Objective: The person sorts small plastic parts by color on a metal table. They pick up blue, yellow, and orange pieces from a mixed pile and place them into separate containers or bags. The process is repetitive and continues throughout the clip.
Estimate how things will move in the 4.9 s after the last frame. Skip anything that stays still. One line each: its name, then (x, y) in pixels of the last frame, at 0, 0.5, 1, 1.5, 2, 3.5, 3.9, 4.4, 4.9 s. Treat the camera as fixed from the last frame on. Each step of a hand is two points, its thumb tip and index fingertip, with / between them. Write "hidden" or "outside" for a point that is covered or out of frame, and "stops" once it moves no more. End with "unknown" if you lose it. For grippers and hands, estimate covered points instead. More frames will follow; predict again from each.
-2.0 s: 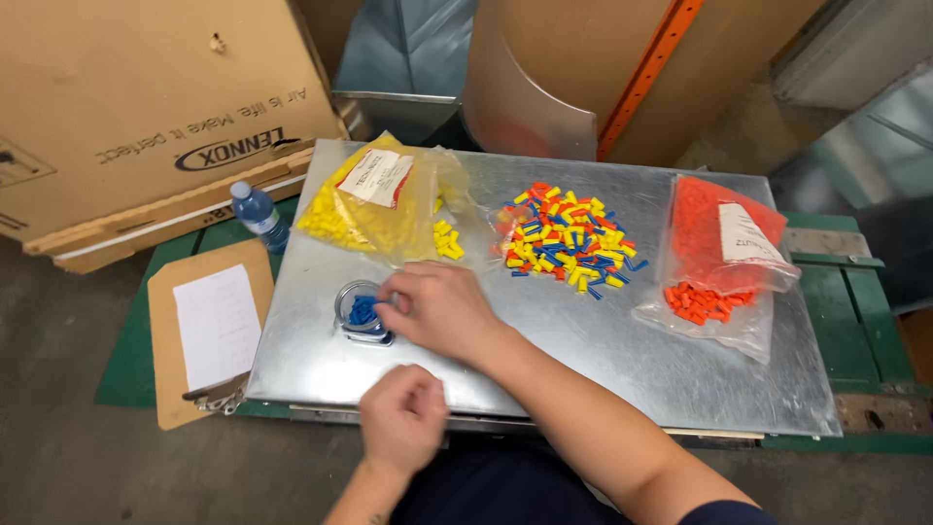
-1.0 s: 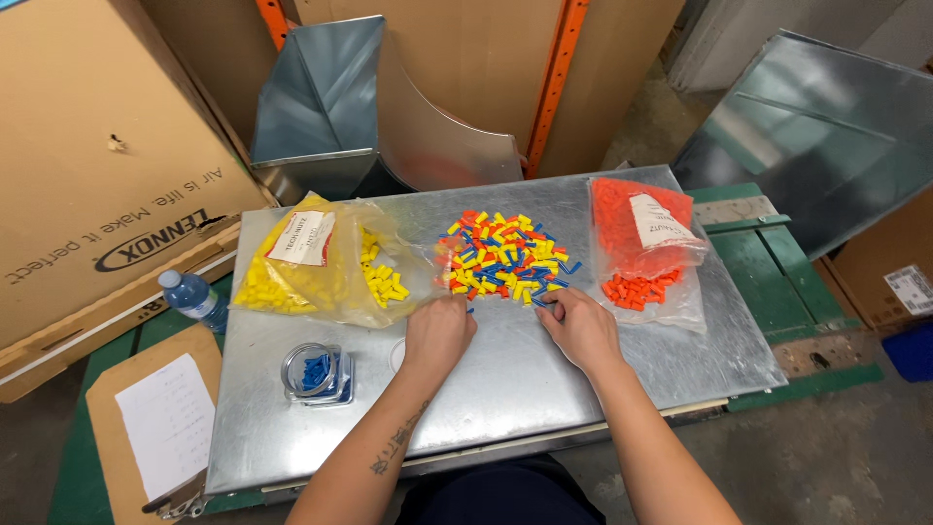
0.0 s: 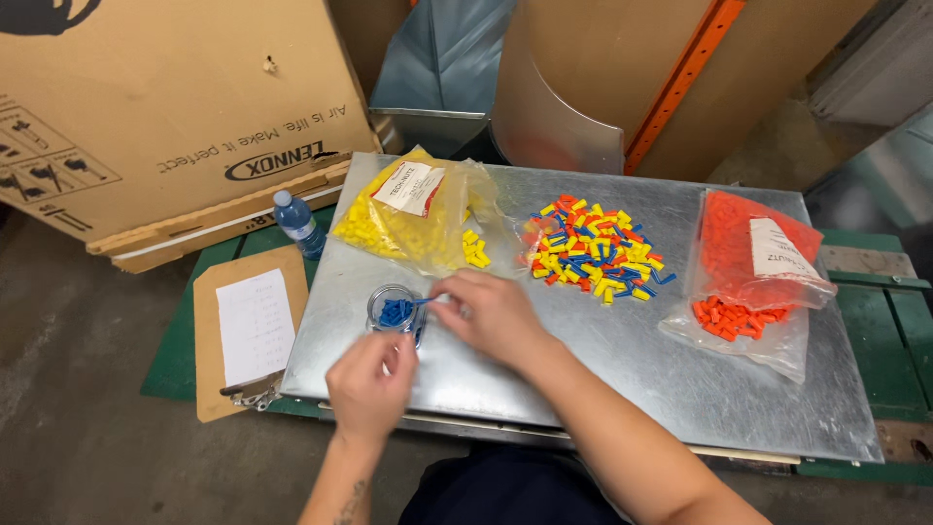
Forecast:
yellow wire nut: hidden hidden (543, 255) (497, 242) hidden hidden hidden hidden hidden
yellow wire nut: hidden hidden (620, 305) (629, 322) hidden hidden hidden hidden hidden
left hand: (406, 334)/(407, 346) (522, 373)/(523, 353) (550, 286)/(549, 270) (496, 253)/(491, 242) (549, 353)/(540, 341) (564, 296)/(561, 279) (558, 285)/(558, 273) (524, 285)/(517, 266) (546, 326)/(539, 316)
right hand: (435, 305)/(432, 295) (551, 307)/(541, 302) (617, 314)/(618, 305) (632, 330)/(633, 324) (516, 269)/(515, 259) (612, 311)/(617, 292) (614, 318)/(625, 303) (574, 278)/(583, 265) (576, 284)/(569, 272)

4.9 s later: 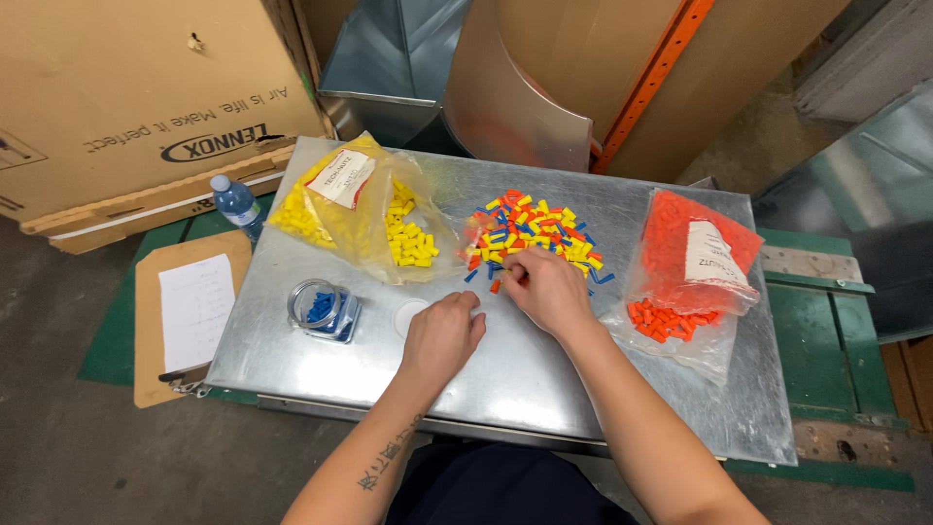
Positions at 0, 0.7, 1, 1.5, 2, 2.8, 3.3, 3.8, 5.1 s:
plastic bag of orange wire nuts: (692, 277) (692, 277) (692, 277) (692, 277) (692, 277) (700, 274) (743, 245) (704, 278) (696, 281)
orange wire nut: (494, 286) (514, 335) (514, 371) (571, 362) (718, 314) hidden hidden hidden hidden
left hand: (479, 321)/(475, 311) (509, 342)/(499, 340) (508, 380)/(502, 377) (557, 366)/(553, 361) (550, 295)/(539, 283) (535, 289)/(523, 280) (540, 286)/(525, 282) (520, 287)/(513, 283) (508, 292)/(504, 281)
right hand: (509, 280)/(504, 269) (501, 282)/(504, 272) (463, 271)/(457, 253) (571, 372)/(569, 358) (701, 317)/(707, 314) (663, 351)/(665, 349) (777, 263)/(784, 267) (660, 355)/(662, 348) (668, 334)/(679, 334)

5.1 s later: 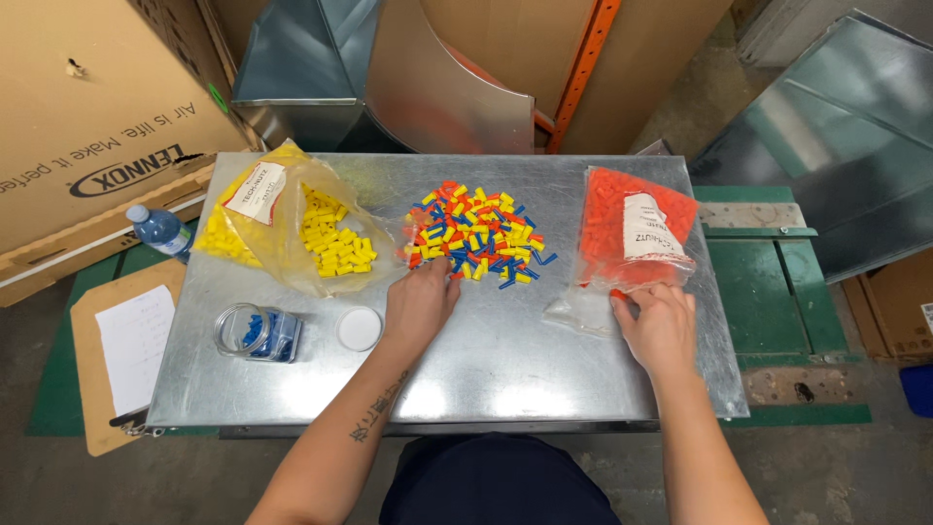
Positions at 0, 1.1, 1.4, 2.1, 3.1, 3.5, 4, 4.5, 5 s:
yellow wire nut: hidden hidden hidden hidden (524, 255) (484, 259) (343, 269) hidden hidden
left hand: (449, 283)/(444, 272) (463, 283)/(458, 268) (351, 252)/(347, 249) (379, 254)/(377, 255) (356, 242)/(355, 239) (408, 281)/(404, 281) (436, 352)/(433, 338) (419, 276)/(422, 266) (396, 256)/(387, 239)
right hand: (615, 303)/(626, 302) (591, 336)/(587, 330) (536, 296)/(531, 288) (527, 284)/(532, 273) (530, 261)/(534, 254) (489, 262)/(490, 255) (348, 269)/(351, 266) (492, 289)/(487, 280) (489, 291)/(486, 276)

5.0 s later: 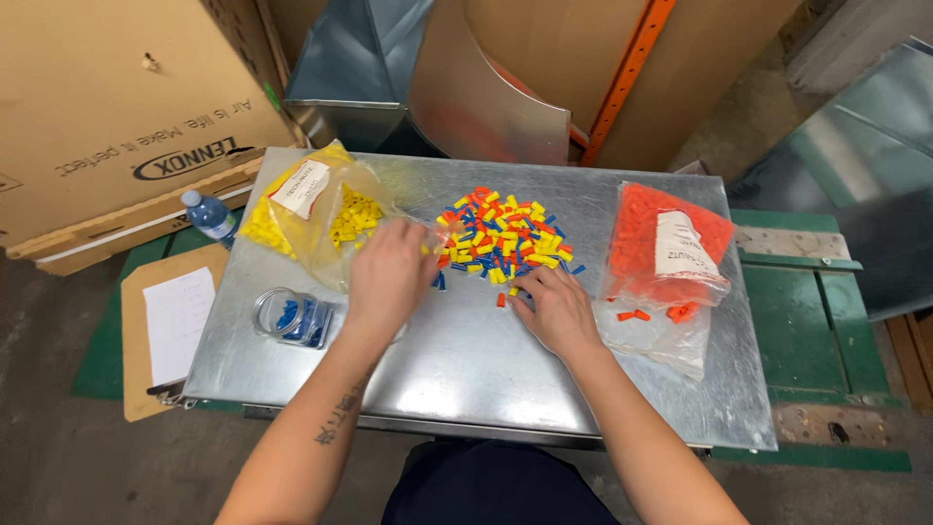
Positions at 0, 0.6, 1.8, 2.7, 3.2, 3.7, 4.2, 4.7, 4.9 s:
blue wire nut: hidden hidden (433, 271) (250, 318) hidden hidden hidden hidden hidden
blue wire nut: hidden hidden hidden hidden (457, 322) (457, 322) (471, 309) (462, 313) (384, 312)
left hand: (428, 261)/(422, 244) (458, 342)/(457, 328) (429, 279)/(418, 280) (260, 325)/(253, 322) (410, 390)/(399, 406) (446, 342)/(448, 321) (462, 326)/(461, 315) (455, 322)/(448, 318) (386, 329)/(376, 325)
right hand: (516, 301)/(514, 286) (497, 287)/(494, 276) (450, 287)/(454, 284) (431, 308)/(434, 305) (269, 314)/(273, 305) (519, 321)/(518, 315) (538, 307)/(537, 297) (531, 315)/(535, 311) (535, 314)/(537, 311)

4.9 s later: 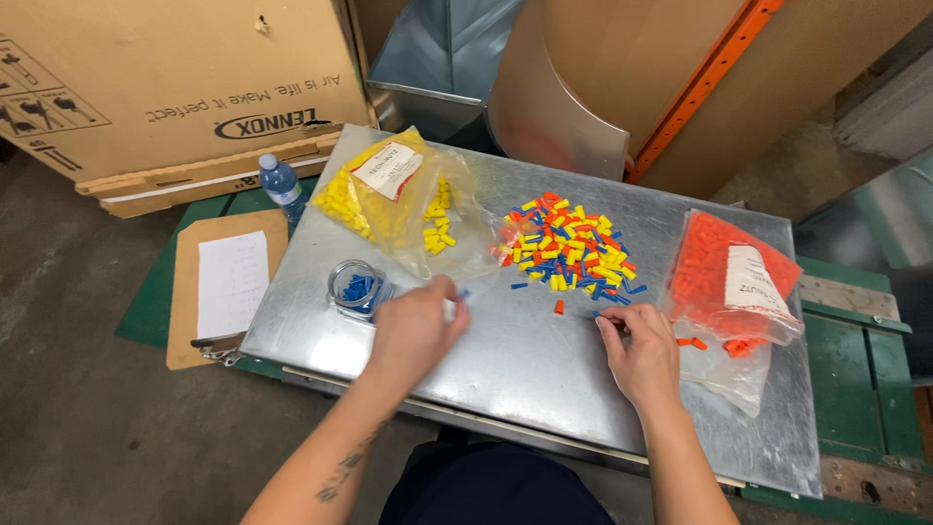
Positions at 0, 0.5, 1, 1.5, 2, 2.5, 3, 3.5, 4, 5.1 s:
blue wire nut: (602, 315) (406, 285) hidden hidden hidden hidden hidden hidden hidden hidden
blue wire nut: (519, 286) (519, 286) (519, 286) (522, 279) (463, 266) (338, 286) hidden hidden hidden hidden
blue wire nut: hidden hidden hidden hidden hidden (599, 290) (529, 265) (348, 278) hidden hidden
left hand: (461, 311)/(449, 306) (354, 304)/(344, 311) (452, 358)/(445, 353) (517, 289)/(510, 277) (458, 284)/(448, 277) (349, 295)/(341, 290) (327, 313)/(326, 309) (347, 343)/(346, 345) (481, 330)/(480, 308) (488, 269)/(489, 235)
right hand: (601, 321)/(604, 318) (415, 287)/(414, 282) (427, 296)/(427, 293) (608, 304)/(612, 294) (609, 298)/(613, 293) (593, 297)/(600, 291) (533, 272)/(530, 264) (349, 288)/(347, 274) (513, 319)/(512, 305) (618, 369)/(617, 356)

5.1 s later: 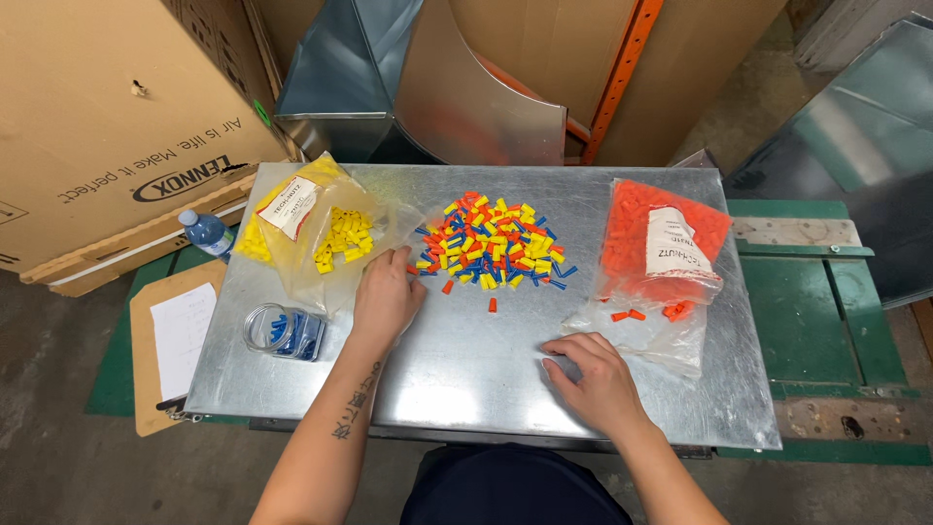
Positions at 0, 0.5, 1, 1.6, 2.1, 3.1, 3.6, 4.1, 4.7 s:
yellow wire nut: (423, 264) (419, 268) (419, 301) (381, 276) hidden hidden hidden hidden hidden
orange wire nut: (448, 287) (448, 287) (448, 287) (448, 287) (448, 287) (448, 287) (448, 287) (494, 304) (580, 306)
orange wire nut: (493, 305) (493, 305) hidden hidden (408, 355) (548, 340) hidden hidden hidden
left hand: (414, 284)/(409, 250) (419, 275)/(415, 269) (425, 313)/(420, 308) (377, 351)/(373, 341) (388, 349)/(388, 349) (546, 326)/(553, 326) (617, 330)/(611, 314) (497, 308)/(489, 305) (577, 311)/(575, 301)
right hand: (546, 364)/(544, 350) (540, 364)/(538, 352) (472, 330)/(470, 319) (377, 286)/(376, 277) (459, 300)/(470, 293) (629, 318)/(638, 315) (645, 331)/(650, 323) (530, 303)/(530, 291) (527, 327)/(531, 324)

